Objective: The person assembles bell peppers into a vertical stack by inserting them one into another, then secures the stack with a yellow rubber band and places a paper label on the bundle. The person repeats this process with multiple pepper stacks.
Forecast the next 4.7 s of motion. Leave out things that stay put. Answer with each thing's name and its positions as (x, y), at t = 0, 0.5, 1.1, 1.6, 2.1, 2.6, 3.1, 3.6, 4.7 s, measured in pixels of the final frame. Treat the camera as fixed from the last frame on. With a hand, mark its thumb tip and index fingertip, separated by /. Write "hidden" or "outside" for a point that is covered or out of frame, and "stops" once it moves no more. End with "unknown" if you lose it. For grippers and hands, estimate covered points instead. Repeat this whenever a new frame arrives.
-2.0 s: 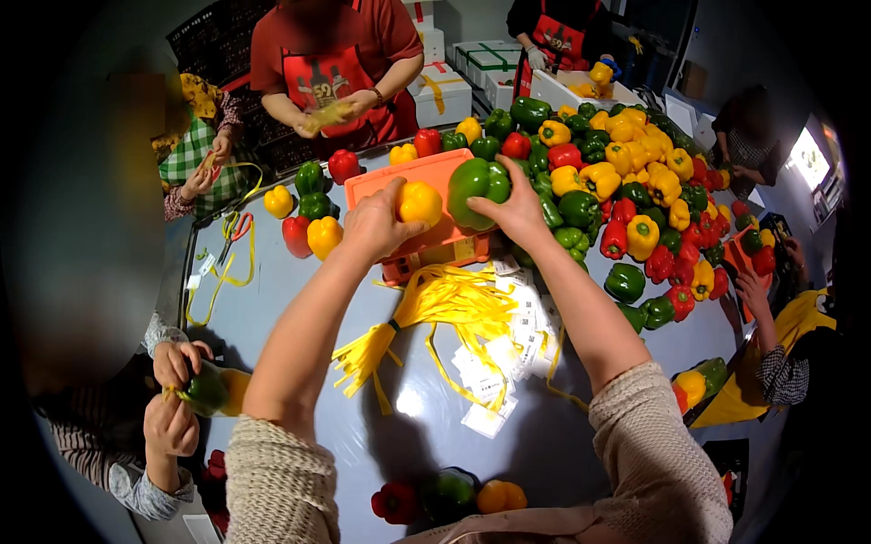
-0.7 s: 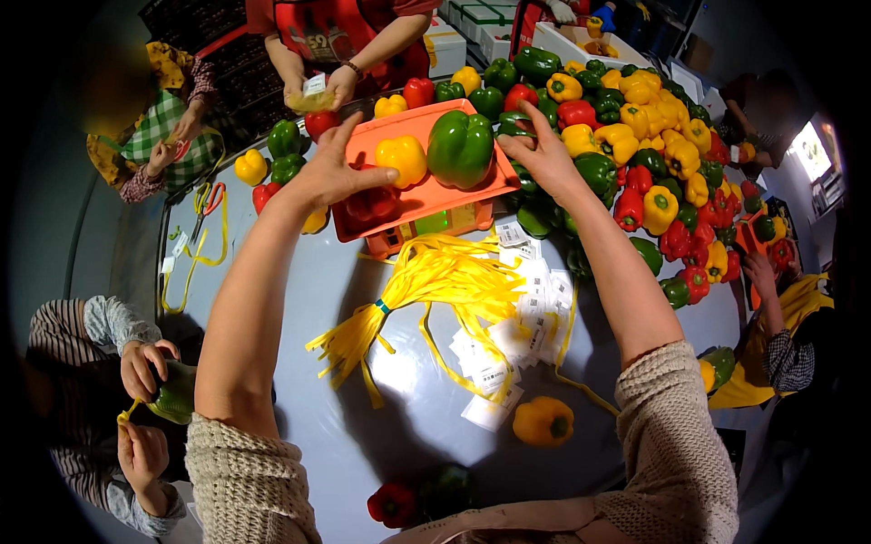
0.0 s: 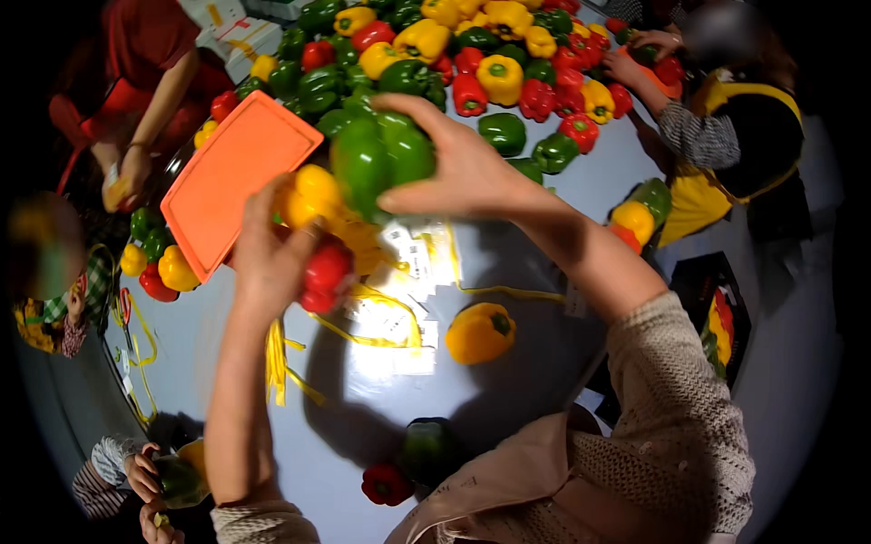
small yellow bell pepper: (312, 197) (551, 356) (518, 354) stops
large green bell pepper: (381, 163) (607, 352) (573, 359) stops
red bell pepper: (324, 273) (441, 346) (542, 399) stops
yellow bell pepper: (480, 333) (480, 333) (480, 333) (483, 289) (372, 417) (378, 422) stops
red bell pepper: (386, 483) (386, 483) (386, 483) (386, 483) (379, 458) (365, 474) (381, 485) (385, 454) (381, 490)
yellow mesh sleeve with paper label: (517, 291) (517, 291) (517, 291) (517, 291) (517, 291) (517, 291) (517, 291) (495, 257) (467, 437)
left hand: (310, 215)/(290, 173) (559, 379)/(551, 345) (526, 395)/(486, 347) (413, 502)/(346, 474) (402, 468)/(351, 445) (347, 479)/(359, 451) (349, 476)/(361, 451) (357, 457)/(351, 443) (460, 494)/(465, 483)
right hand: (387, 205)/(382, 105) (603, 378)/(617, 311) (569, 331)/(571, 268) (500, 315)/(473, 258) (393, 435)/(363, 385) (419, 437)/(390, 393) (400, 498)/(360, 478) (510, 274)/(513, 261) (466, 494)/(451, 479)

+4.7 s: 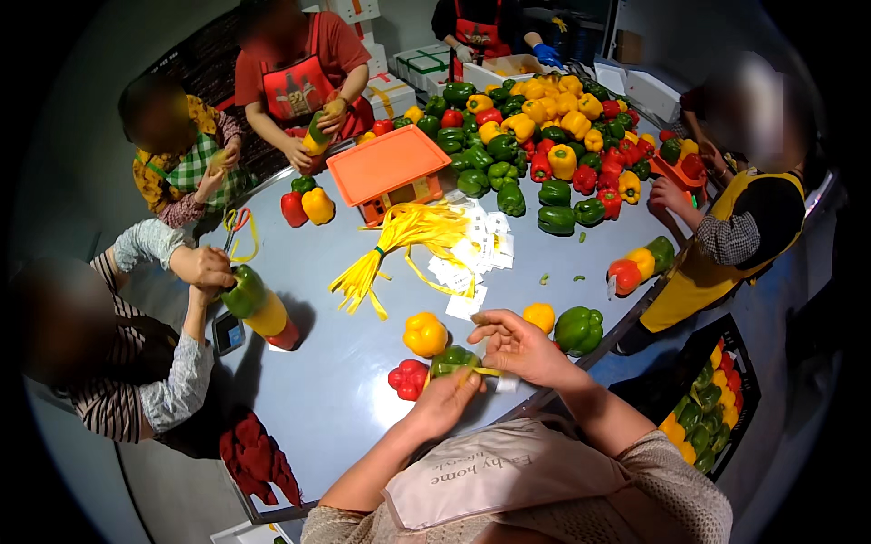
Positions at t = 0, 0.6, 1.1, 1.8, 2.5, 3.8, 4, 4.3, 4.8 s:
yellow mesh sleeve with paper label: (486, 371) (476, 368) (472, 376) (485, 366) (479, 370) (466, 370) (465, 379) (453, 363) (414, 388)
left hand: (473, 378)/(477, 383) (473, 382)/(473, 373) (459, 371)/(459, 367) (444, 370)/(448, 368) (430, 356)/(436, 358) (422, 353)/(435, 347) (436, 378)/(450, 367) (425, 353)/(431, 348) (390, 367)/(388, 364)
right hand: (481, 357)/(475, 342) (478, 361)/(474, 348) (491, 343)/(486, 341) (507, 317)/(491, 318) (490, 334)/(476, 334) (494, 362)/(479, 351) (479, 357)/(468, 351) (475, 304)/(473, 305) (427, 383)/(426, 370)

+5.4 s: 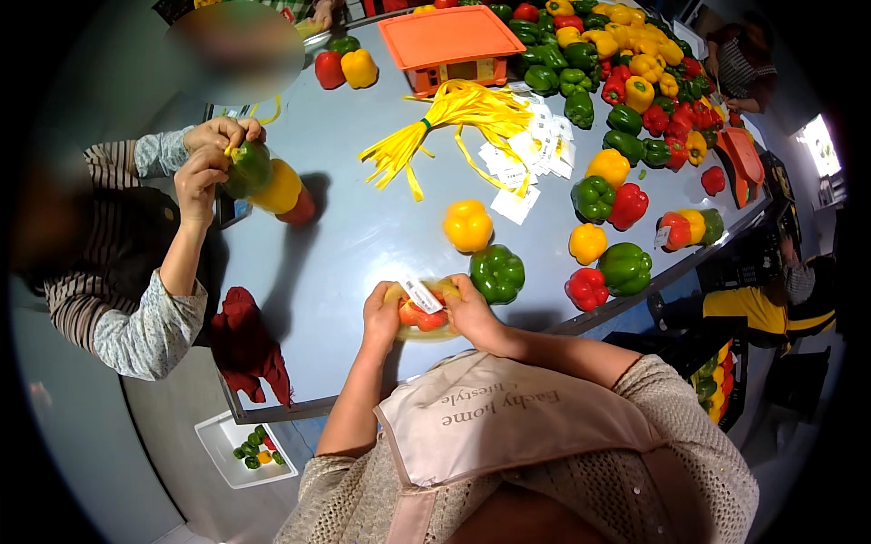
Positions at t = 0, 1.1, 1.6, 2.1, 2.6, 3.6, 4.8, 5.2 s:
yellow bell pepper: (467, 226) (469, 237) (465, 246) (468, 247) (475, 259) (488, 284) (477, 293) (496, 332)
red bell pepper: (423, 309) (470, 209) (471, 217) (482, 210) (514, 267) (527, 284) (517, 320) (540, 352)
green bell pepper: (497, 273) (497, 273) (497, 273) (497, 273) (492, 269) (486, 261) (489, 270) (495, 306)
yellow mesh sleeve with paper label: (423, 305) (469, 221) (466, 229) (474, 227) (502, 269) (509, 284) (504, 301) (516, 332)
left hand: (398, 291)/(407, 289) (438, 191)/(447, 199) (433, 206)/(446, 208) (449, 211)/(452, 214) (476, 248)/(480, 244) (468, 249)/(470, 266) (472, 250)/(478, 264) (478, 278)/(475, 299)
right hand: (444, 293)/(441, 288) (494, 193)/(483, 190) (486, 199)/(473, 204) (490, 195)/(482, 201) (509, 247)/(506, 237) (521, 250)/(505, 257) (517, 251)/(502, 261) (519, 285)/(501, 299)

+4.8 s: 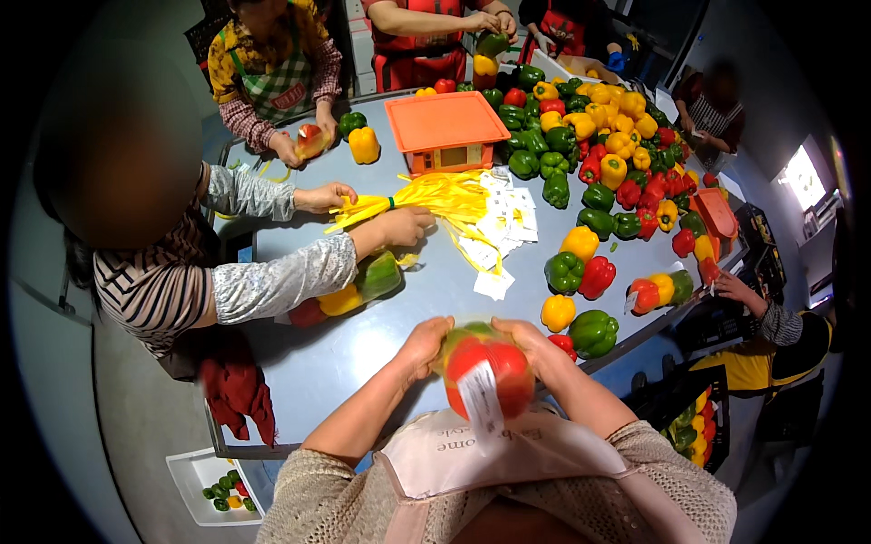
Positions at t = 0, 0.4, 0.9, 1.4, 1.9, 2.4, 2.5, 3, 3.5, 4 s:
yellow bell pepper: (456, 358) (472, 393) (462, 242) (506, 350) (484, 351) (460, 352) (454, 356) (439, 381) (444, 379) (448, 357)
red bell pepper: (489, 378) (508, 405) (451, 309) (520, 374) (484, 367) (455, 368) (439, 382) (411, 412) (408, 406) (386, 375)
green bell pepper: (467, 337) (471, 369) (501, 151) (496, 314) (495, 344) (495, 331) (497, 318) (484, 346) stops
yellow mesh sleeve with paper label: (479, 364) (490, 392) (481, 193) (499, 331) (492, 334) (484, 336) (484, 328) (465, 360) (468, 358) (468, 348)
left hand: (451, 319)/(457, 331) (457, 344)/(453, 362) (483, 81)/(486, 103) (468, 312)/(457, 300) (492, 319)/(493, 307) (540, 279)/(553, 245) (503, 299)/(508, 230) (498, 347)/(481, 321) (477, 384)/(467, 328) (460, 388)/(449, 332)
right hand: (493, 320)/(479, 329) (493, 351)/(477, 363) (544, 79)/(511, 85) (506, 287)/(520, 279) (521, 332)/(527, 294) (513, 276)/(505, 271) (529, 258)/(512, 264) (512, 297)/(501, 302) (517, 298)/(506, 308) (521, 299)/(511, 308)

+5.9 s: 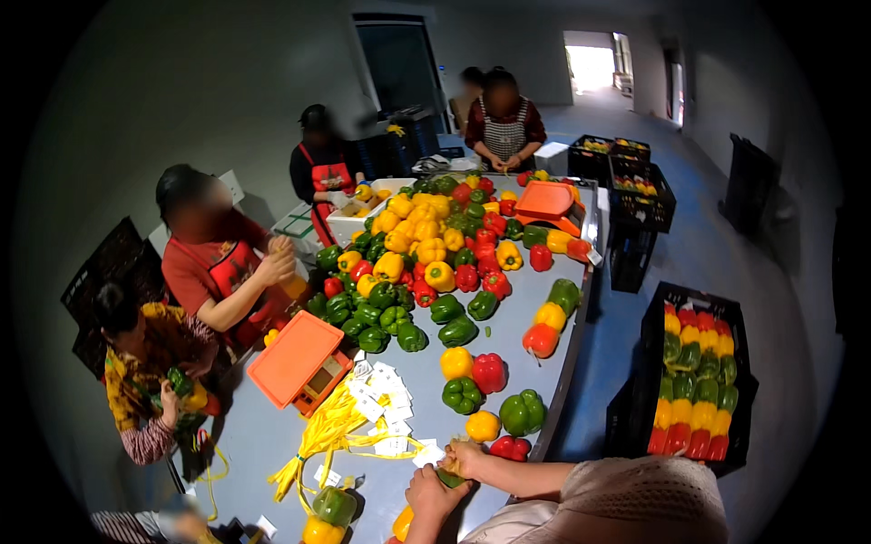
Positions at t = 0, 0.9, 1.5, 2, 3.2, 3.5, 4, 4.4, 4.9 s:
green bell pepper: (448, 477) (419, 530) (425, 521) (427, 520) (420, 510) (414, 510) (410, 510) (408, 517) (410, 523)
yellow mesh sleeve with paper label: (438, 483) (403, 524) (413, 512) (423, 514) (409, 497) (405, 498) (400, 505) (396, 513) (400, 516)
left hand: (473, 483)/(436, 474) (412, 511)/(373, 476) (407, 508)/(398, 504) (407, 503)/(404, 503) (400, 493)/(393, 490) (389, 496)/(388, 495) (385, 505)/(383, 503) (373, 507)/(373, 504) (377, 506)/(378, 502)
right hand: (451, 438)/(448, 444) (381, 530)/(380, 529) (389, 468)/(393, 481) (413, 507)/(389, 501) (398, 488)/(398, 478) (400, 463)/(398, 459) (386, 467)/(376, 463) (372, 488)/(363, 486) (365, 494)/(374, 490)

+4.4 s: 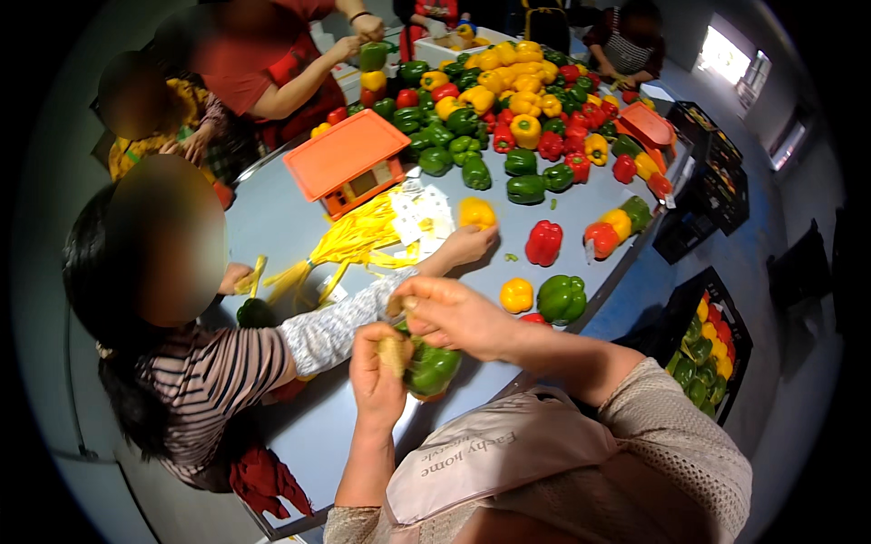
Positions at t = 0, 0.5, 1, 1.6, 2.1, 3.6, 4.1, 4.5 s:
yellow bell pepper: hidden hidden hidden (427, 392) (446, 389) (441, 383) (450, 385) (448, 386)
left hand: (395, 341)/(396, 338) (397, 342)/(397, 337) (382, 356)/(387, 349) (399, 334)/(400, 331) (410, 344)/(416, 345) (392, 334)/(385, 333) (401, 352)/(383, 354) (395, 352)/(373, 354)
right hand: (406, 316)/(392, 311) (395, 321)/(406, 319) (410, 281)/(410, 284) (414, 330)/(414, 306) (413, 303)/(419, 307) (419, 331)/(413, 323) (416, 342)/(398, 322) (409, 347)/(390, 318)

